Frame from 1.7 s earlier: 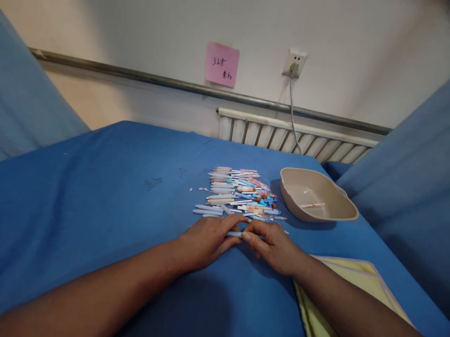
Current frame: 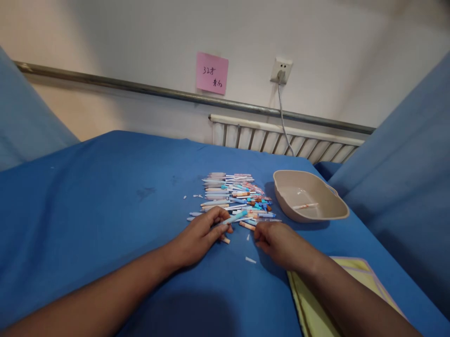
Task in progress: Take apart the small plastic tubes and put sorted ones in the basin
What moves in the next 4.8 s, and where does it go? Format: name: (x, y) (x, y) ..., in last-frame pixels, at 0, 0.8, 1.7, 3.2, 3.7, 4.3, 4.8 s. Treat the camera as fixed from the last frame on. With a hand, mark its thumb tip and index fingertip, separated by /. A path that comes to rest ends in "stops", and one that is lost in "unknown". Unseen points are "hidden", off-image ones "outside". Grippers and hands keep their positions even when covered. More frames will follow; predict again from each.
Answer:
light blue and teal pen: (231, 220) (229, 219) (229, 218) (231, 227) (233, 228) (234, 231) (235, 232)
left hand: (230, 225)/(230, 226) (229, 225)/(227, 223) (231, 225)/(233, 219) (228, 232)/(232, 231) (228, 235)/(232, 233) (228, 237)/(234, 236) (229, 239)/(235, 237)
right hand: (263, 244)/(258, 244) (283, 233)/(285, 240) (266, 229)/(262, 227) (260, 231)/(257, 235) (262, 229)/(256, 230) (262, 232)/(252, 231) (260, 232)/(259, 239)

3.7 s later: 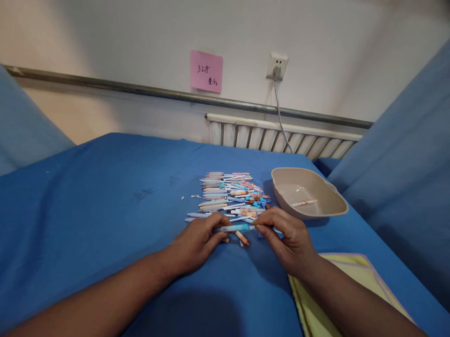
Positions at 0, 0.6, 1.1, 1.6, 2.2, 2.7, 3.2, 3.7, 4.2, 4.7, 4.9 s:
small blue pen cap: hidden hidden hidden hidden hidden (257, 233) (261, 211) (260, 214) stops
left hand: (226, 235)/(230, 233) (226, 237)/(232, 236) (227, 240)/(234, 237) (230, 242)/(236, 240) (231, 235)/(236, 237) (234, 235)/(239, 241) (236, 236)/(239, 241) (239, 241)/(244, 243) stops
right hand: (260, 228)/(253, 229) (259, 232)/(249, 231) (257, 231)/(257, 239) (256, 230)/(258, 239) (262, 236)/(261, 233) (264, 239)/(253, 233) (260, 215)/(261, 211) (259, 218)/(261, 214) (262, 215)/(261, 214) (260, 218)/(260, 215) (260, 218)/(261, 215)

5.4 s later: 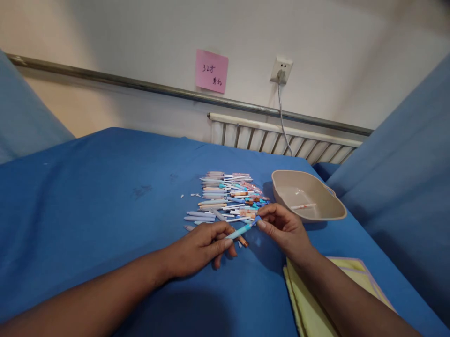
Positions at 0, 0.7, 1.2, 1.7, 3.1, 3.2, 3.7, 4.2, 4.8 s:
light blue and teal pen: (236, 234) (236, 236) (236, 235) (236, 224) (306, 185) (305, 186) (301, 190) (297, 194) (304, 201)
small blue pen cap: (257, 220) (256, 224) (256, 223) (255, 207) (324, 183) (321, 184) (319, 189) (318, 194) (318, 199)
left hand: (236, 241)/(243, 245) (236, 242)/(242, 246) (236, 240)/(243, 246) (238, 228)/(237, 235) (308, 187)/(303, 184) (306, 190)/(302, 187) unknown
right hand: (258, 223)/(260, 218) (255, 228)/(258, 223) (254, 229)/(258, 222) (264, 206)/(254, 218) (245, 235)/(244, 235) stops

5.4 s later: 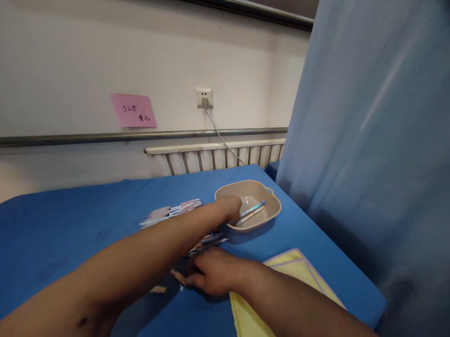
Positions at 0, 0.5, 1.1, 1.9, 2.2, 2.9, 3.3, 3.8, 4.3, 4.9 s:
white pen refill: hidden hidden hidden (183, 262) (191, 245) (180, 255) (185, 251) (179, 257) (180, 255) (181, 246)
left hand: (241, 215)/(240, 210) (187, 228)/(189, 231) (130, 268)/(140, 262) (133, 288)/(144, 283) (139, 293)/(149, 289) (145, 282)/(150, 284) (152, 278)/(149, 291) (151, 279)/(148, 291) (158, 275)/(152, 285) (142, 256)/(142, 260)
right hand: (181, 285)/(190, 285) (194, 267)/(196, 270) (173, 268)/(174, 269) (183, 262)/(182, 265) (186, 248)/(189, 254) (176, 259)/(180, 268) (180, 254)/(183, 264) (175, 261)/(177, 268) (175, 261)/(178, 268) (180, 254)/(182, 260)

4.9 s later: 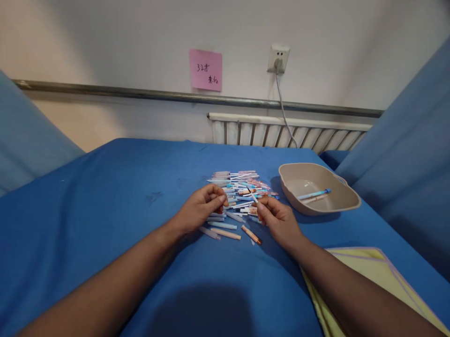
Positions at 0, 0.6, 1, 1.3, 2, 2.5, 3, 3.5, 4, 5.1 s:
white pen refill: (255, 199) (255, 212) (256, 213) (256, 213) (251, 215) (249, 220) (247, 217) (246, 216) (243, 218) (246, 229)
translucent grey pen barrel: (210, 233) (210, 233) (210, 233) (210, 233) (210, 233) (210, 233) (210, 233) (212, 236) (217, 211) (231, 227)
left hand: (228, 198)/(225, 201) (233, 205)/(229, 205) (232, 206)/(229, 205) (232, 206)/(230, 206) (237, 211)/(233, 210) (239, 212)/(234, 207) (236, 213)/(234, 202) (203, 237)/(205, 236) (213, 213)/(213, 214) (230, 230)/(230, 230)
right hand: (257, 205)/(255, 211) (253, 212)/(251, 215) (255, 211)/(254, 216) (254, 212)/(253, 216) (252, 218)/(247, 219) (249, 226)/(237, 215) (250, 225)/(238, 212) (250, 221)/(240, 213) (247, 224)/(238, 217) (246, 221)/(248, 229)

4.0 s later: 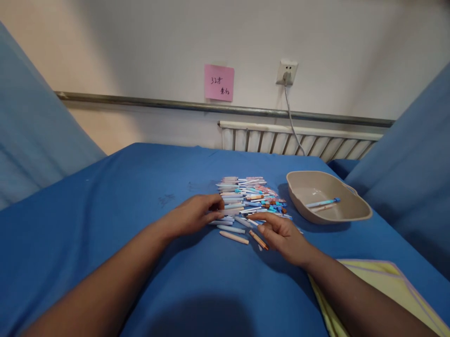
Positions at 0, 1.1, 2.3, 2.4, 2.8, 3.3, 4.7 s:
white pen refill: (252, 221) (254, 232) (264, 244) (265, 244) (270, 240) (253, 207) (255, 209)
translucent grey pen barrel: (228, 213) (241, 229) (248, 256) (248, 257) (251, 250) (239, 224) (240, 219)
peach pen barrel with brown end: (258, 240) (258, 240) hidden hidden hidden (255, 234) (271, 207)
left hand: (223, 215)/(223, 216) (240, 232)/(239, 232) (267, 248)/(267, 252) (266, 250)/(269, 251) (265, 247)/(271, 249) (247, 217)/(251, 214) (246, 220)/(251, 218)
right hand: (256, 227)/(247, 221) (255, 224)/(257, 233) (264, 209)/(250, 225) (266, 208)/(251, 222) (286, 195)/(259, 215) (258, 237)/(259, 238) (275, 203)/(272, 211)

